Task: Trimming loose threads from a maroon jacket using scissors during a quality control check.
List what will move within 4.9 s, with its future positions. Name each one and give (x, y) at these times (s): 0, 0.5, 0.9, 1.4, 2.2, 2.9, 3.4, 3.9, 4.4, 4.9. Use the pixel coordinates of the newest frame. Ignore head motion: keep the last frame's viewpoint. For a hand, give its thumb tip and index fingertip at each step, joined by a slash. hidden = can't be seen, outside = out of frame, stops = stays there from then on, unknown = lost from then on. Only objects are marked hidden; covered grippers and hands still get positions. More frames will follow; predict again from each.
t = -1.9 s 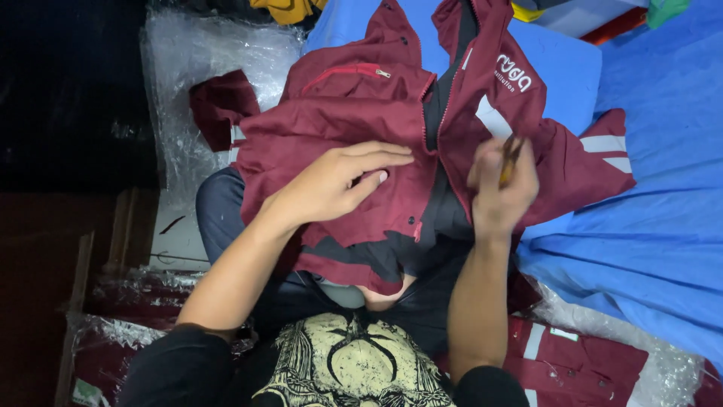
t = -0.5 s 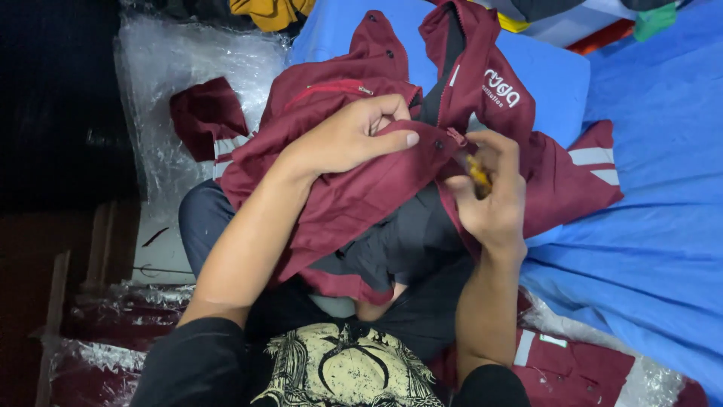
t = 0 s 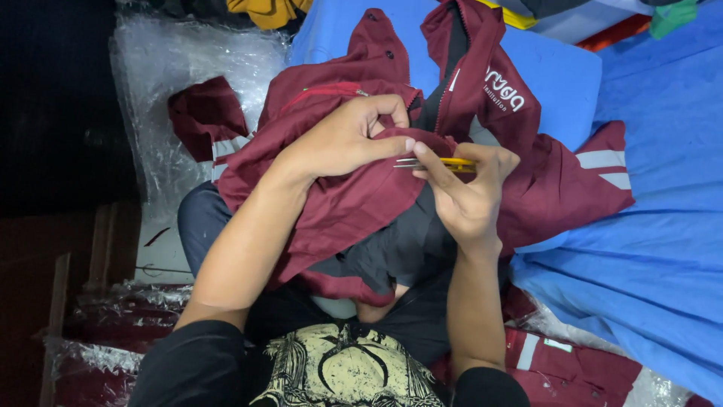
right hand: (419, 163)/(414, 148) (419, 166)/(413, 150) (419, 166)/(414, 148) (415, 169)/(411, 152) (418, 162)/(410, 150) (423, 157)/(414, 146) (421, 158)/(413, 149) (422, 157)/(413, 150) (422, 156)/(411, 151) (418, 166)/(405, 163)

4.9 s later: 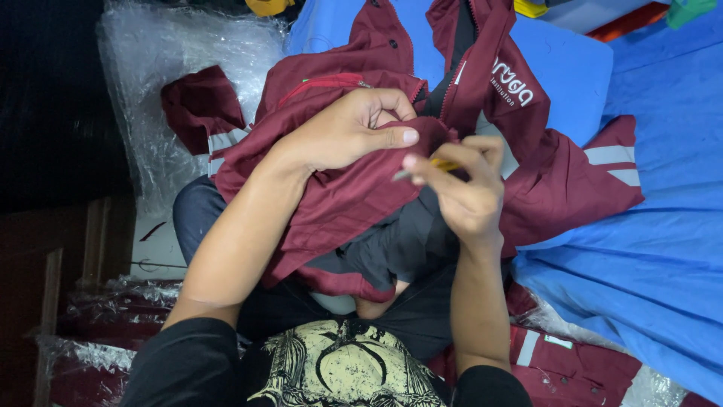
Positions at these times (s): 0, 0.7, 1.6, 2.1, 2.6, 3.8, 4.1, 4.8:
maroon jacket with white logo: (381, 179) (382, 177) (389, 164) (393, 164) (400, 168) (388, 160) (391, 164) (389, 175)
yellow thread snips: (435, 166) (439, 160) (432, 222) (463, 189) (472, 195) (411, 240) (431, 223) (461, 174)
left hand: (414, 135)/(415, 132) (418, 125)/(414, 123) (409, 116)/(407, 113) (405, 117)/(410, 117) (408, 130)/(409, 120) (403, 107)/(400, 99) (410, 118)/(416, 107) (408, 144)/(418, 135)
right hand: (423, 162)/(409, 158) (425, 155)/(418, 148) (386, 223)/(402, 212) (417, 169)/(421, 180) (424, 170)/(423, 185) (370, 238)/(412, 238) (384, 212)/(394, 216) (426, 138)/(432, 129)

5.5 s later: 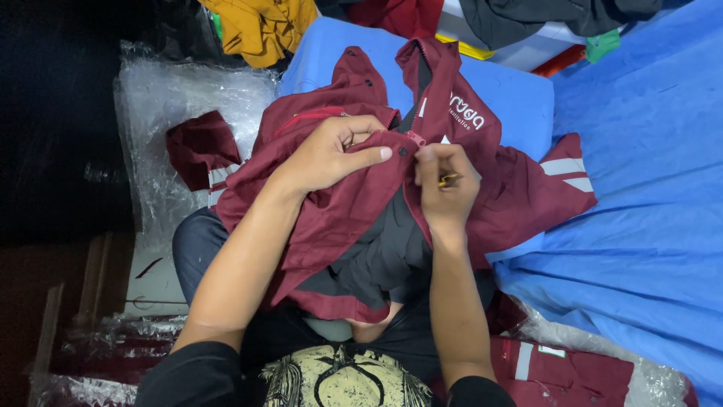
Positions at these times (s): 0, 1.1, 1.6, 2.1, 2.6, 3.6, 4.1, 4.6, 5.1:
maroon jacket with white logo: (378, 183) (372, 190) (371, 195) (374, 191) (374, 188) (371, 190) (370, 188) (369, 178) (375, 168)
yellow thread snips: (447, 180) (434, 191) (421, 189) (447, 186) (419, 159) (417, 156) (425, 150) (424, 187) (412, 190)
left hand: (389, 155)/(392, 149) (394, 163)/(395, 160) (393, 170)/(393, 170) (390, 166)/(393, 169) (388, 162)/(393, 162) (385, 167)/(390, 165) (389, 165)/(392, 163) (385, 139)/(388, 136) (383, 131)/(384, 128)
right hand: (424, 145)/(418, 155) (403, 163)/(401, 157) (400, 166)/(403, 168) (422, 155)/(429, 152) (415, 163)/(412, 127) (404, 153)/(395, 144) (425, 158)/(417, 127) (384, 171)/(394, 165) (375, 189)/(388, 194)

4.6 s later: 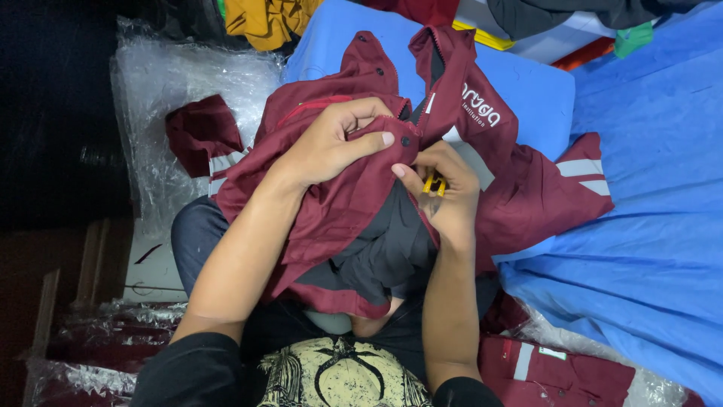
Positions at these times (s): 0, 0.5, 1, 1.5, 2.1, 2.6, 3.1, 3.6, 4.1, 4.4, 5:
maroon jacket with white logo: (376, 175) (383, 164) (381, 172) (403, 176) (386, 184) (370, 169) (365, 172) (369, 180) (376, 167) (379, 166) (370, 160)
yellow thread snips: (434, 187) (420, 188) (431, 192) (429, 196) (431, 258) (389, 234) (363, 312) (441, 160) (440, 156) (443, 159) (423, 171)
left hand: (395, 135)/(399, 131) (393, 125)/(394, 122) (383, 106)/(375, 117) (436, 77)/(433, 80) (392, 90)/(391, 97) (379, 88)/(375, 97) (377, 91)/(373, 101) (383, 145)/(403, 113) (376, 101)/(380, 107) (390, 120)/(389, 120) (358, 46)/(345, 65)
right hand: (393, 168)/(404, 162) (382, 185)/(395, 191) (396, 177)/(408, 193) (389, 193)/(431, 208) (395, 242)/(394, 238) (374, 215)/(364, 208) (376, 309)/(349, 312) (412, 149)/(415, 136) (404, 144)/(409, 153) (408, 142)/(408, 147) (387, 167)/(407, 188)

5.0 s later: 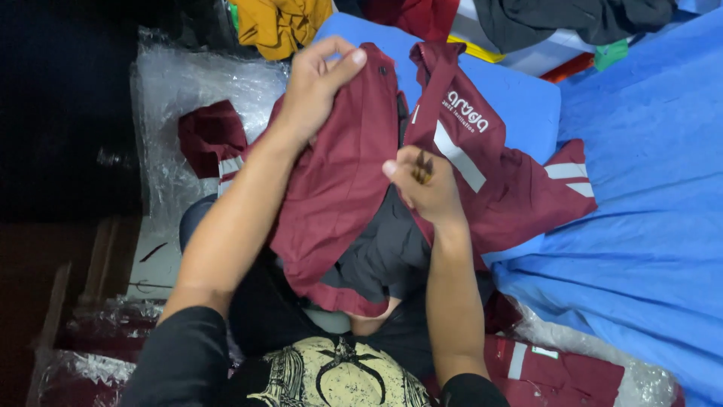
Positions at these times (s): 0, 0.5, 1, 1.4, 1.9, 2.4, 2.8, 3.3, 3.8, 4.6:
maroon jacket with white logo: (373, 158) (378, 157) (374, 163) (374, 168) (366, 171) (370, 174) (368, 177) (365, 179) (368, 178) (373, 176)
yellow thread snips: (421, 170) (430, 155) (425, 157) (423, 156) (425, 154) (424, 154) (424, 156) stops
left hand: (364, 55)/(352, 72) (386, 37)/(375, 21) (351, 191)/(353, 176) (352, 182)/(345, 185) (280, 287)/(281, 283) (344, 228)/(343, 227) (237, 312)/(233, 315) (289, 228)/(316, 221) (231, 316)/(229, 317) (354, 209)/(345, 204)
right hand: (389, 165)/(406, 186) (401, 143)/(405, 160) (399, 148)/(399, 148) (395, 149)/(395, 153) (394, 148)/(396, 152) (394, 148)/(392, 155) (393, 149)/(393, 156) (394, 149)/(393, 154) (396, 149)/(394, 155) (397, 150)/(394, 168)

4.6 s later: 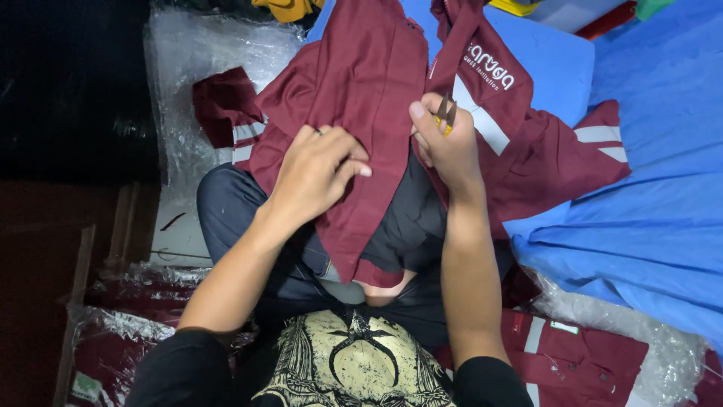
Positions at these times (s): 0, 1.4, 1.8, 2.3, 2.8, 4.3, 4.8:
maroon jacket with white logo: (390, 133) (387, 128) (385, 122) (396, 126) (407, 131) (413, 145) (410, 157)
yellow thread snips: (445, 116) (433, 121) (439, 128) (436, 151) (433, 175) (451, 269) (537, 246)
left hand: (370, 167)/(361, 162) (360, 134)/(358, 139) (300, 167)/(306, 175) (370, 121)/(365, 132) (399, 64)/(387, 66) (411, 103)/(413, 104) (340, 57)/(337, 71)
right hand: (416, 106)/(412, 127) (408, 119)/(403, 128) (403, 128)/(403, 141) (393, 150)/(411, 167) (389, 185)/(430, 203) (423, 279)/(455, 279) (491, 232)/(504, 242)

